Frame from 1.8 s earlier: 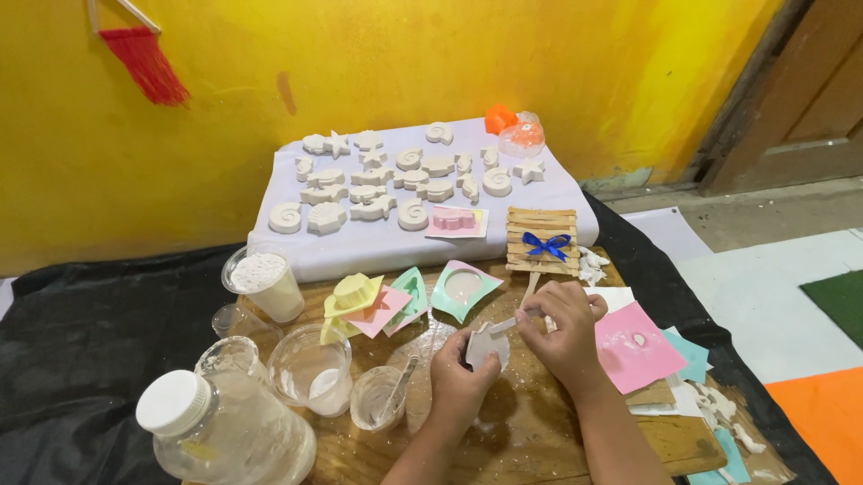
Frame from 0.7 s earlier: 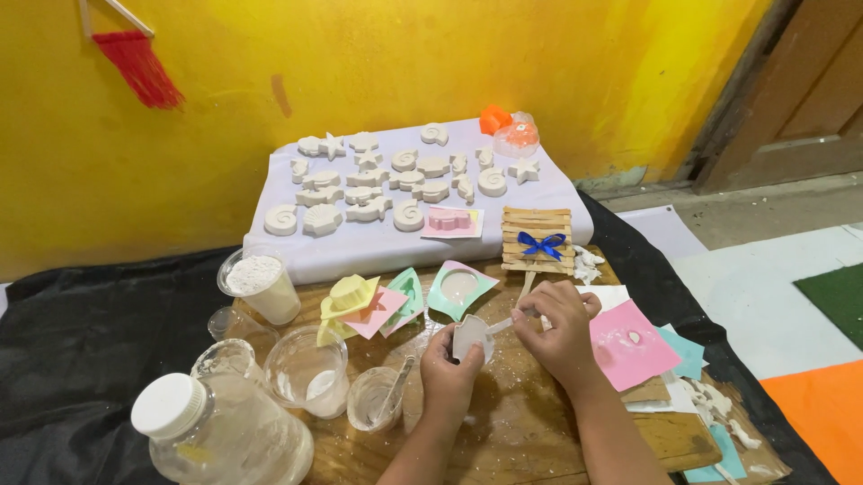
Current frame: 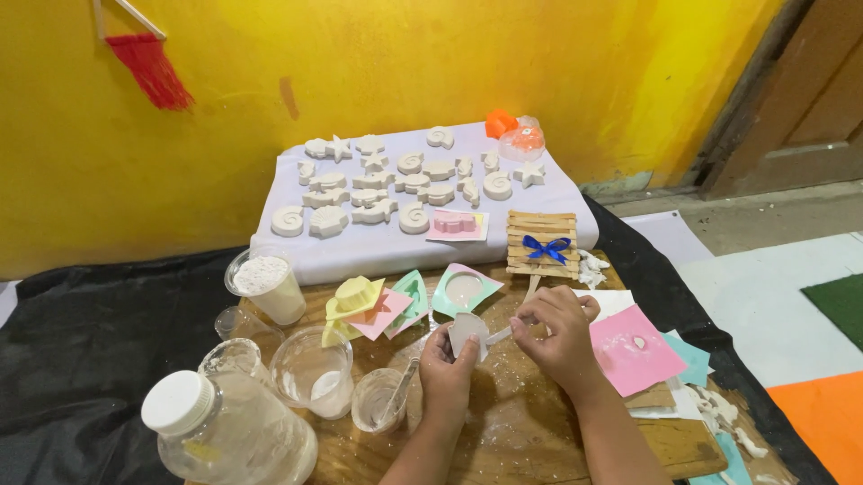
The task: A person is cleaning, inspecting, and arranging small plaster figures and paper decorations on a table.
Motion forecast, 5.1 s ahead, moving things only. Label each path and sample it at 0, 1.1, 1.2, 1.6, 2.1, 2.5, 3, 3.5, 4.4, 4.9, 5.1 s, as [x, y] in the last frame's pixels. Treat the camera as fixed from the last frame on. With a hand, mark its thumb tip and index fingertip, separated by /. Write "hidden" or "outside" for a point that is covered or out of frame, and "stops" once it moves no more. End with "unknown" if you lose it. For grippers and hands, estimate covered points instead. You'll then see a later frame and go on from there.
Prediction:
white plaster scallop shell: [468, 335] [462, 333] [462, 333] [460, 331] [472, 321] [471, 320] [477, 321] [482, 323] [488, 325] [493, 325] [496, 330]
flat wooden craft stick: [504, 333] [498, 333] [497, 340] [495, 331] [496, 331] [495, 332] [496, 329] [493, 330] [497, 334] [509, 315] [525, 311]
left hand: [475, 337]/[468, 323] [466, 331]/[446, 322] [467, 331]/[444, 324] [463, 330]/[442, 321] [465, 337]/[454, 320] [464, 336]/[454, 318] [455, 332]/[459, 316] [464, 333]/[466, 318] [470, 334]/[471, 326] [472, 336]/[472, 328] [480, 340]/[479, 330]
right hand: [512, 318]/[518, 330] [503, 322]/[512, 330] [500, 326]/[510, 337] [504, 319]/[511, 328] [504, 320]/[511, 329] [503, 320]/[512, 329] [505, 320]/[514, 326] [503, 323]/[512, 327] [507, 323]/[519, 330] [488, 342]/[504, 302] [508, 313]/[515, 307]

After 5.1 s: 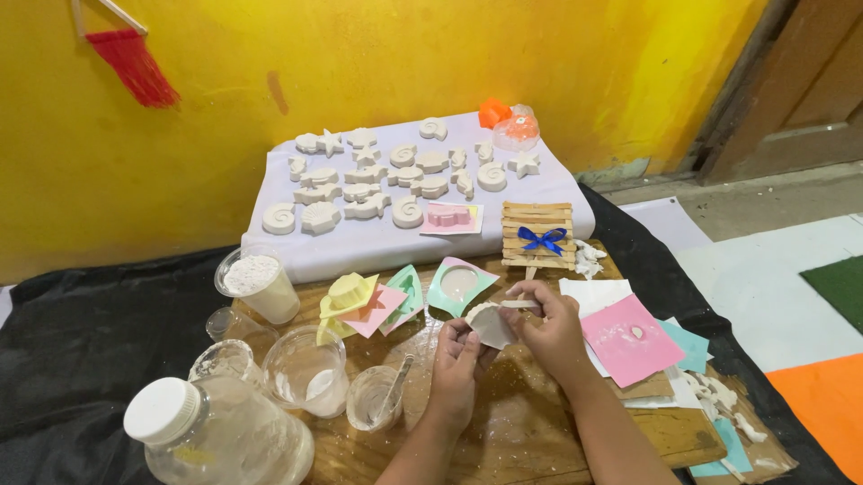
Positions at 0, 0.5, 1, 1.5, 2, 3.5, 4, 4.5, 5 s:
white plaster scallop shell: [491, 325] [493, 326] [489, 324] [482, 320] [478, 318] [474, 316] [472, 317] stops
flat wooden craft stick: [519, 304] [516, 309] [516, 314] [519, 313] [515, 318] [508, 327] stops
left hand: [475, 335]/[474, 324] [479, 335]/[478, 325] [473, 332]/[474, 324] [462, 331]/[462, 321] [462, 331]/[460, 319] [456, 331]/[453, 319] [473, 333]/[454, 313] [472, 336]/[453, 315] [465, 332]/[446, 314]
right hand: [502, 307]/[509, 301] [494, 317]/[505, 304] [523, 326]/[504, 312] [519, 306]/[506, 308] [510, 320]/[501, 313] [507, 322]/[497, 328] [497, 315]/[494, 330] [512, 336]/[493, 335] [512, 329]/[497, 331]

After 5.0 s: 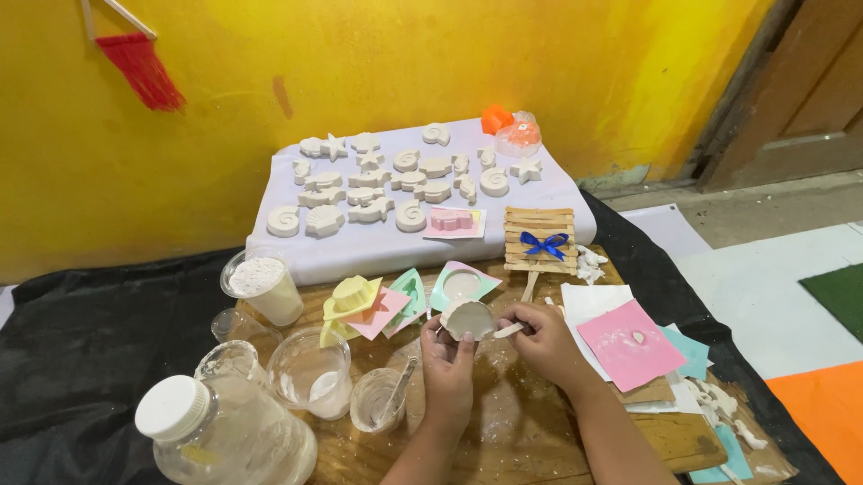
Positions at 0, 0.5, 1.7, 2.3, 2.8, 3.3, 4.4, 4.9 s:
white plaster scallop shell: [469, 321] [471, 321] [475, 323] [496, 336] [494, 338] [499, 344] [495, 343] [475, 337]
flat wooden craft stick: [510, 330] [504, 336] [515, 332] [515, 330] [516, 323] [519, 333] [529, 323] [527, 338]
left hand: [467, 335]/[448, 317] [471, 336]/[453, 316] [463, 334]/[458, 317] [508, 355]/[489, 324] [497, 352]/[484, 327] [504, 353]/[496, 327] [492, 349]/[471, 313] [457, 333]/[461, 316]
right hand: [514, 332]/[499, 334] [493, 339]/[499, 346] [490, 333]/[490, 313] [488, 335]/[489, 321] [493, 327]/[498, 313] [499, 322]/[500, 325] [513, 304]/[535, 334] [500, 337]/[495, 309]

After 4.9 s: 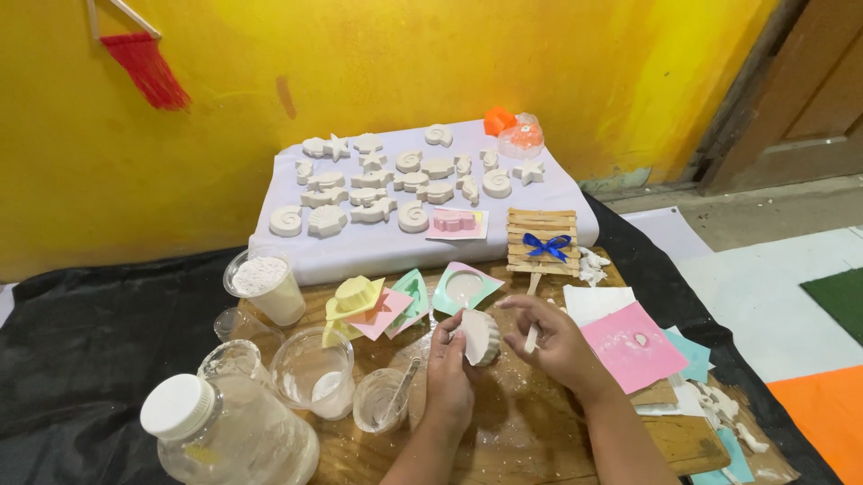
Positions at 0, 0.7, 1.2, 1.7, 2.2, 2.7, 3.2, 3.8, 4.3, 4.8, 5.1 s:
white plaster scallop shell: [479, 337] [496, 347] [494, 335] [490, 339] [488, 338] [494, 343] [496, 343] [504, 347] [503, 348] [498, 344] [492, 336]
flat wooden craft stick: [531, 338] [541, 347] [553, 324] [575, 335] [554, 329] [552, 325] [541, 328] hidden hidden [536, 322] [534, 318]
left hand: [460, 333]/[464, 316] [452, 327]/[506, 336] [505, 352]/[494, 326] [497, 355]/[490, 328] [499, 348]/[491, 330] [497, 366]/[495, 329] [502, 363]/[483, 317] [506, 373]/[485, 315] [511, 360]/[492, 317] [502, 364]/[476, 312] [500, 355]/[465, 308]
right hand: [504, 337]/[499, 309] [510, 354]/[506, 335] [511, 332]/[508, 323] [535, 315]/[516, 290] [527, 328]/[505, 297] [533, 317]/[508, 285] [521, 318]/[498, 299] [524, 323]/[499, 307] [519, 328]/[497, 323] [529, 319]/[503, 301] [535, 319]/[522, 286]

